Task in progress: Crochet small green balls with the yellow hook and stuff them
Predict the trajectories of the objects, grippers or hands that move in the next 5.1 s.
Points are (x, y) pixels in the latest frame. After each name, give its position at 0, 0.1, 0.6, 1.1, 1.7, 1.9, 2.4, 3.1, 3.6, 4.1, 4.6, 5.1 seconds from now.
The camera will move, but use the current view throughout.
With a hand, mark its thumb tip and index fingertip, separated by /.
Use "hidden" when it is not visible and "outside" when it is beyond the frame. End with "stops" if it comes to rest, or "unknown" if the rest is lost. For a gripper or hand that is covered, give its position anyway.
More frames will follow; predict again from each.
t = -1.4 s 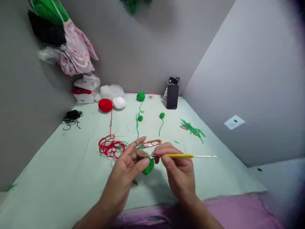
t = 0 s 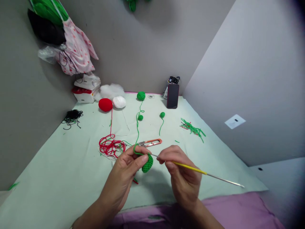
yellow crochet hook: (190, 167) (186, 162) (183, 154) (168, 196) (177, 160) (182, 153) (182, 147) (167, 201) (184, 161) (185, 174) (180, 152) (180, 147)
small green crocheted piece: (148, 163) (149, 164) (151, 167) (152, 173) (154, 169) (157, 168) (150, 168) (146, 164) (148, 165) (149, 164) (150, 166) (152, 168)
left hand: (151, 154)/(149, 154) (151, 155)/(148, 155) (154, 158)/(152, 147) (157, 162)/(145, 135) (156, 161)/(151, 138) (156, 165)/(151, 139) (155, 166)/(148, 137) (155, 161)/(146, 137) (152, 161)/(153, 142) (150, 156)/(155, 144) (151, 160)/(154, 143) (152, 162)/(153, 143)
right hand: (165, 159)/(158, 158) (165, 157)/(159, 157) (167, 151)/(162, 149) (153, 170)/(146, 163) (163, 157)/(157, 158) (166, 153)/(161, 153) (171, 150)/(165, 155) (155, 170)/(146, 170) (164, 159)/(158, 159) (164, 162)/(156, 158) (165, 155)/(158, 154) (169, 149)/(163, 153)

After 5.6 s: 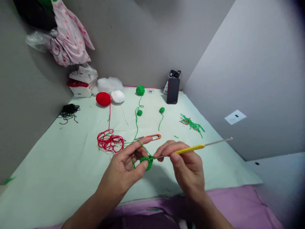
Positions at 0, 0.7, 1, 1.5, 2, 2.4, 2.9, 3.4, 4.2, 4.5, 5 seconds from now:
yellow crochet hook: (189, 149) (184, 202) (168, 208) (180, 197) (181, 156) (183, 146) (182, 157) (183, 142) (160, 193) (189, 164) (169, 186)
small green crocheted piece: (147, 163) (143, 157) (143, 153) (147, 161) (145, 163) (143, 161) (151, 163) (145, 162) (146, 155) (142, 161) (147, 164)
left hand: (151, 159)/(153, 138) (146, 155)/(148, 142) (146, 153)/(146, 141) (152, 159)/(151, 136) (154, 161)/(153, 140) (149, 160)/(152, 135) (153, 158)/(155, 139) (150, 159)/(151, 138) (152, 157)/(146, 135) (147, 155)/(150, 137) (150, 153)/(147, 135)
right hand: (171, 154)/(162, 157) (156, 170)/(145, 168) (152, 166)/(141, 166) (156, 171)/(146, 167) (162, 158)/(155, 159) (165, 149)/(159, 151) (160, 155)/(154, 154) (168, 146)/(161, 151) (151, 164)/(138, 164) (167, 158)/(158, 156) (151, 161)/(142, 157)

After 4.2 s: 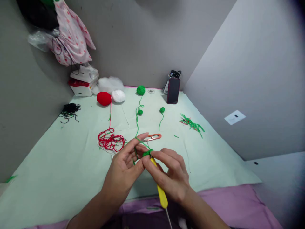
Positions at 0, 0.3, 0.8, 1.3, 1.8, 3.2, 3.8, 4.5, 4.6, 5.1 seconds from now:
yellow crochet hook: (161, 191) (190, 163) (169, 184) (178, 152) (183, 162) (149, 115) stops
small green crocheted piece: (147, 154) (143, 159) (148, 163) (150, 160) (151, 163) (144, 137) (133, 124) (145, 122) (146, 122) (157, 114)
left hand: (153, 155)/(148, 134) (149, 153)/(151, 136) (152, 152)/(148, 134) (152, 156)/(152, 140) (153, 157)/(140, 155) (146, 127)/(147, 133) (131, 122)/(136, 115) (139, 129)/(149, 120) (139, 128)/(148, 118) (146, 132)/(150, 130)
right hand: (152, 162)/(139, 162) (168, 157)/(159, 154) (153, 160)/(144, 156) (160, 150)/(155, 150) (158, 152)/(153, 152) (144, 119)/(143, 124) (153, 118)/(152, 129) (145, 117)/(142, 123) (147, 115)/(142, 122) (158, 107)/(154, 112)

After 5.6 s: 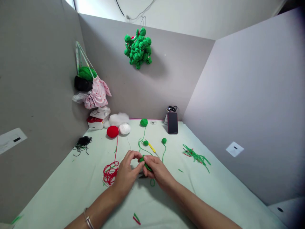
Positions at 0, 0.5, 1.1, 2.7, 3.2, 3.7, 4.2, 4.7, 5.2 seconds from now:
small green crocheted piece: (144, 162) (144, 160) (138, 157) (138, 171) stops
large clump of white stuffing: (119, 119) (119, 119) (119, 119) (130, 119) (133, 119) (133, 120) (130, 120) (133, 121) (135, 123)
small tuft of white stuffing: hidden hidden hidden hidden hidden hidden hidden (121, 115) (124, 126)
red yarn ball: (112, 132) (112, 132) (112, 132) (112, 132) (112, 132) (112, 132) (112, 132) (112, 132) (99, 127)
left hand: (143, 160)/(141, 160) (142, 163)/(143, 158) (139, 158)/(135, 158) (127, 117)/(126, 115) (133, 115)/(132, 113) (130, 120)/(129, 118) (131, 118)/(131, 116) (130, 109)/(130, 108) (126, 128)/(126, 125)
right hand: (143, 154)/(143, 167) (144, 154)/(143, 166) (139, 161)/(143, 169) (144, 168)/(143, 164) (134, 123)/(136, 111) (137, 122)/(138, 119) (129, 123)/(129, 115) unknown

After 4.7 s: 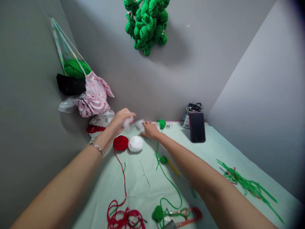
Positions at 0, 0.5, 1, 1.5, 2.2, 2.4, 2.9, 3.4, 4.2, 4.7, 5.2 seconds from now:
small green crocheted piece: (158, 214) (158, 214) (162, 205) (169, 196) (171, 194) (172, 191) (164, 204) (164, 209) (167, 214) (168, 203) (168, 195)
small tuft of white stuffing: (127, 123) (131, 143) (140, 188) (154, 227) outside outside outside outside (171, 219) (169, 228) outside
red yarn ball: (121, 143) (99, 141) (87, 152) stops
left hand: (138, 114)/(138, 111) (135, 140)/(134, 134) (164, 198)/(161, 180) (178, 228)/(167, 185) (173, 226)/(169, 228) outside outside/(171, 207) (173, 228)/(169, 211) (173, 226)/(181, 205) outside/(164, 215) outside/(171, 215)

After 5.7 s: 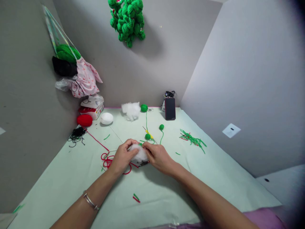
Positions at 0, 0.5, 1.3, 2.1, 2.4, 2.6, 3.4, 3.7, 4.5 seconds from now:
left hand: (139, 150)/(138, 146) (137, 148)/(133, 144) (142, 148)/(135, 147) (144, 148)/(139, 146) (139, 146)/(133, 145) (138, 145)/(133, 143) (143, 145)/(141, 145) (143, 147)/(136, 147) (145, 147)/(139, 147)
right hand: (145, 150)/(141, 152) (143, 152)/(144, 155) (142, 151)/(145, 155) (145, 148)/(147, 153) (140, 151)/(142, 156) (143, 146)/(146, 152) (145, 149)/(151, 153) (142, 152)/(145, 156) (144, 148)/(150, 152)

